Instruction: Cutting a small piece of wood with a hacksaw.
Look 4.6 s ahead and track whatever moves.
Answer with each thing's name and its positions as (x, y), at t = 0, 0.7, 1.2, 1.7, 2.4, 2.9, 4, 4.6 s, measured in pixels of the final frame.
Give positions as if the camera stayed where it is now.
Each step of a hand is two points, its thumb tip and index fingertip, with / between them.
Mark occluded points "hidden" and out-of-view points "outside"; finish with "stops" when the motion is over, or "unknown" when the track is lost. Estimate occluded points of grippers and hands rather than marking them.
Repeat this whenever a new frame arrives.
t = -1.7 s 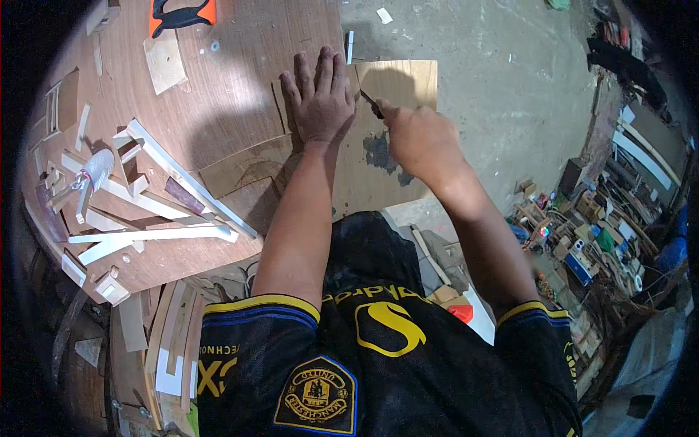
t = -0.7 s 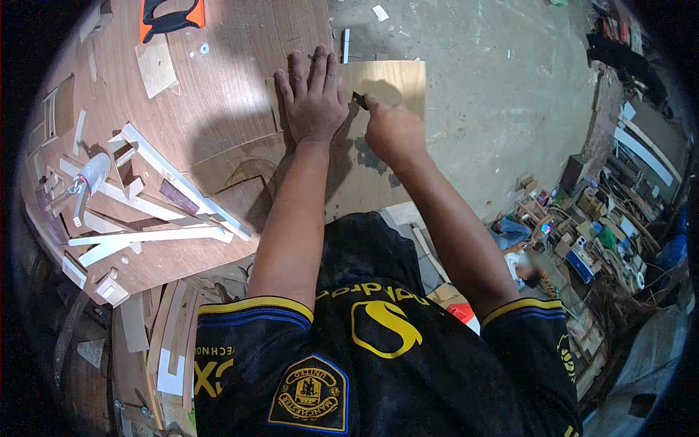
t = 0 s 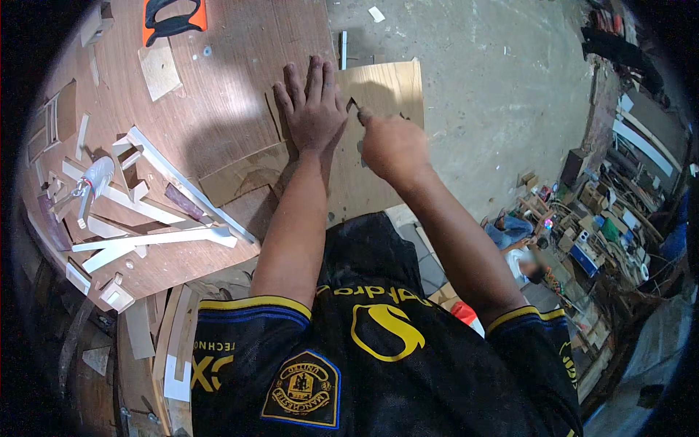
hacksaw blade with black grip: (355, 105) (353, 105) (352, 106) (353, 105) (359, 112) (360, 121) (360, 127) (364, 128)
left hand: (334, 89)/(326, 61) (341, 97)/(337, 70) (338, 97)/(336, 71) stops
right hand: (374, 133)/(366, 120) (370, 122)/(365, 113) (371, 122)/(367, 114) (378, 126)/(372, 120) (380, 126)/(369, 115) (379, 135)/(372, 127) (382, 146)/(372, 134) (383, 149)/(374, 136)

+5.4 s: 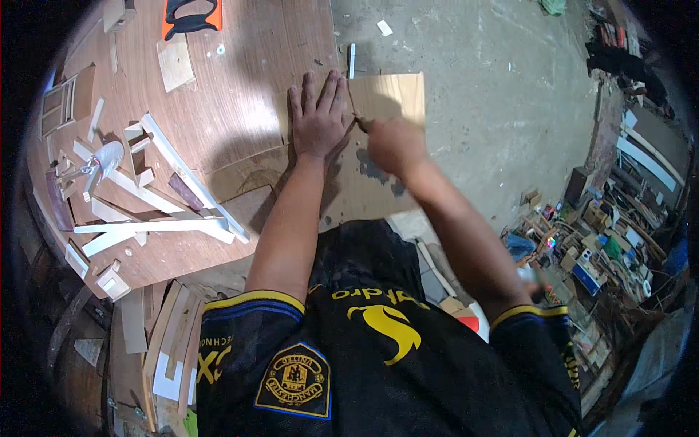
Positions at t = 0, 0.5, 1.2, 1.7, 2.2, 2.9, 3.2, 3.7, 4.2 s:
right hand: (375, 132)/(374, 137) (375, 134)/(368, 130) (376, 132)/(368, 125) (384, 148)/(375, 131) (376, 135)/(368, 125) (369, 138)/(360, 122) (366, 143)/(362, 131) (371, 147)/(370, 135) (377, 154)/(367, 140)

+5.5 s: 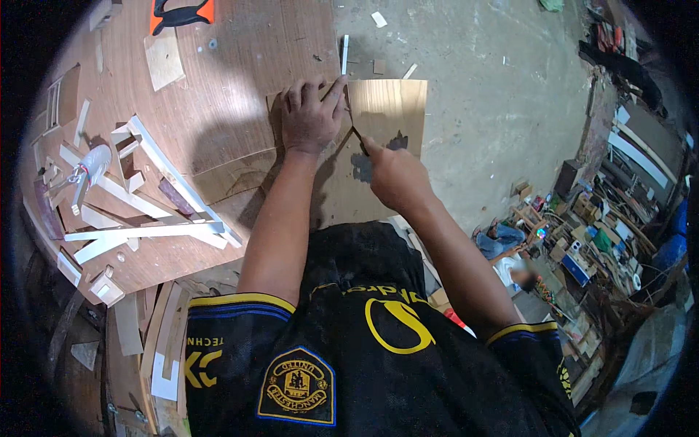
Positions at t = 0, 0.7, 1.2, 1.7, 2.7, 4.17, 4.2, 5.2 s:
hacksaw blade with black grip: (359, 139) (357, 131) (358, 130) (358, 133) (359, 124) outside outside (340, 29)
large stained plywood sheet: (341, 166) (342, 165) (344, 166) (341, 172) (365, 172) (359, 171) (360, 172) (381, 170)
left hand: (341, 97)/(344, 78) (336, 95)/(340, 76) (339, 91)/(342, 76) (337, 92)/(340, 74) (340, 107)/(333, 86) (343, 135)/(314, 120) (347, 135)/(317, 119) (345, 134)/(325, 117)
right hand: (380, 163)/(368, 140) (372, 154)/(366, 141) (377, 156)/(365, 138) (370, 153)/(367, 135) (365, 148)/(368, 126) (448, 23)/(437, 26) (443, 35)/(435, 36) (373, 89)/(378, 66)

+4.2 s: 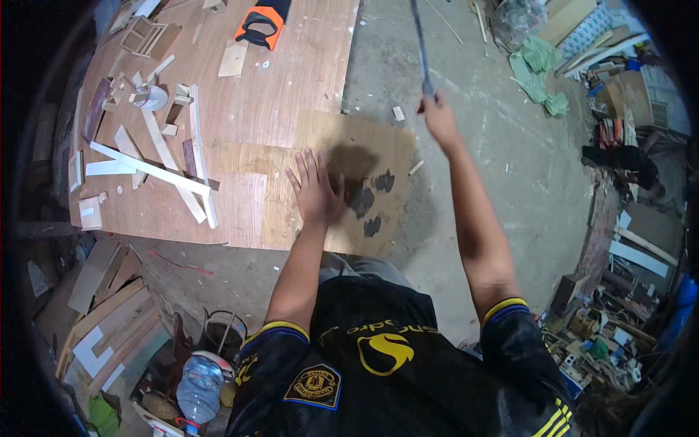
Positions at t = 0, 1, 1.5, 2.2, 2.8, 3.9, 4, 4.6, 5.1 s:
hacksaw blade with black grip: (421, 46) (355, 87) (391, 83) (550, 109) (462, 184) (483, 273) (482, 277) (482, 168) (400, 201)
large stained plywood sheet: (336, 186) (353, 192) (355, 193) (356, 195) (346, 188) (288, 19) (287, 30) stops
small rectangular plywood piece: hidden (350, 134) (366, 134) (475, 89) (412, 190) (446, 256) (442, 258) (357, 195) (264, 264)
right hand: (426, 96)/(422, 101) (369, 140)/(379, 127) (380, 136)/(394, 137) (492, 107)/(493, 119) (422, 199)/(430, 207) (450, 265)/(448, 265) (448, 267)/(445, 266) (394, 209)/(407, 229) (301, 265)/(334, 278)

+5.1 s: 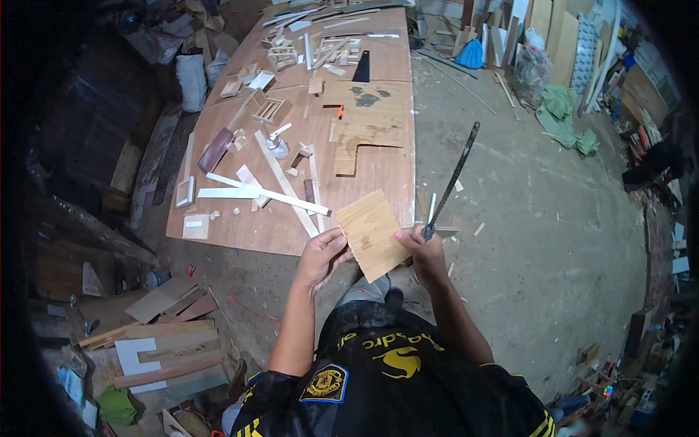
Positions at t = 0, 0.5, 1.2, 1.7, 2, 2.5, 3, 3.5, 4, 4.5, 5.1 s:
hacksaw blade with black grip: (452, 182) (347, 191) (197, 194) (193, 177) (207, 186) (202, 188) (212, 176) (211, 273) (205, 193) (214, 261) (201, 227)
small rectangular plywood piece: (374, 235) (319, 227) (198, 208) (191, 204) (181, 215) (186, 233) (178, 231) (201, 237) (205, 242) (200, 231) (205, 235)
left hand: (341, 237)/(351, 233) (296, 244)/(300, 219) (198, 222)/(192, 215) (185, 219)/(189, 211) (174, 224)/(179, 213) (184, 245)/(183, 241) (173, 244)/(173, 240) (175, 237)/(184, 232) (179, 235)/(189, 226) (173, 226)/(184, 219) (175, 222)/(188, 219)
right hand: (399, 233)/(420, 244) (329, 240)/(329, 244) (214, 221)/(203, 196) (226, 208)/(206, 191) (243, 212)/(226, 198) (227, 217)/(210, 199) (233, 198)/(224, 179) (259, 215)/(244, 216) (258, 187)/(242, 185) (254, 212)/(243, 204) (247, 196)/(238, 189)

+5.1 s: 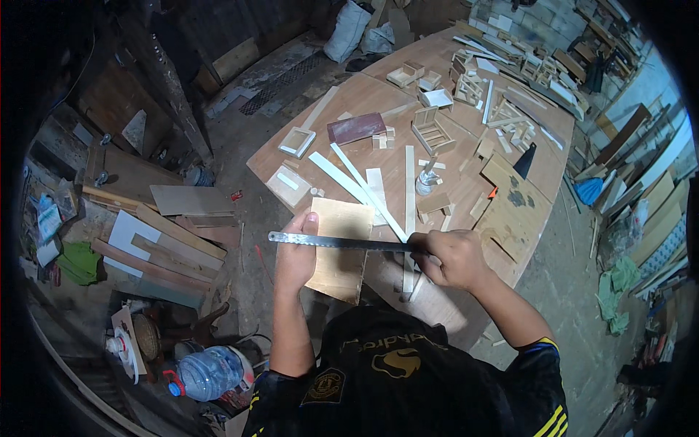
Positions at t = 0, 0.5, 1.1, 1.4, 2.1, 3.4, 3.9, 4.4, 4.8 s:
hacksaw blade with black grip: (344, 243) (347, 262) (351, 240) (361, 215) (416, 172) (296, 188) (351, 145) (311, 205) (342, 191)
small rectangular plywood piece: (340, 251) (347, 256) (348, 246) (343, 240) (369, 227) (335, 202) (311, 200) (305, 202) (297, 208)
left hand: (313, 212)/(324, 212) (323, 217)/(335, 214) (319, 211)/(336, 210) (313, 209)/(328, 207) (340, 236)/(335, 221) (313, 226)/(320, 212) (291, 215)/(304, 203) (273, 205)/(289, 192) (268, 208)/(287, 199)
right hand: (420, 256)/(418, 242) (414, 267)/(419, 260) (409, 250)/(426, 256) (413, 232)/(428, 239) (404, 232)/(407, 230) (359, 236)/(349, 209) (363, 221)/(361, 193) (362, 255)/(343, 228) (385, 255)/(370, 224)

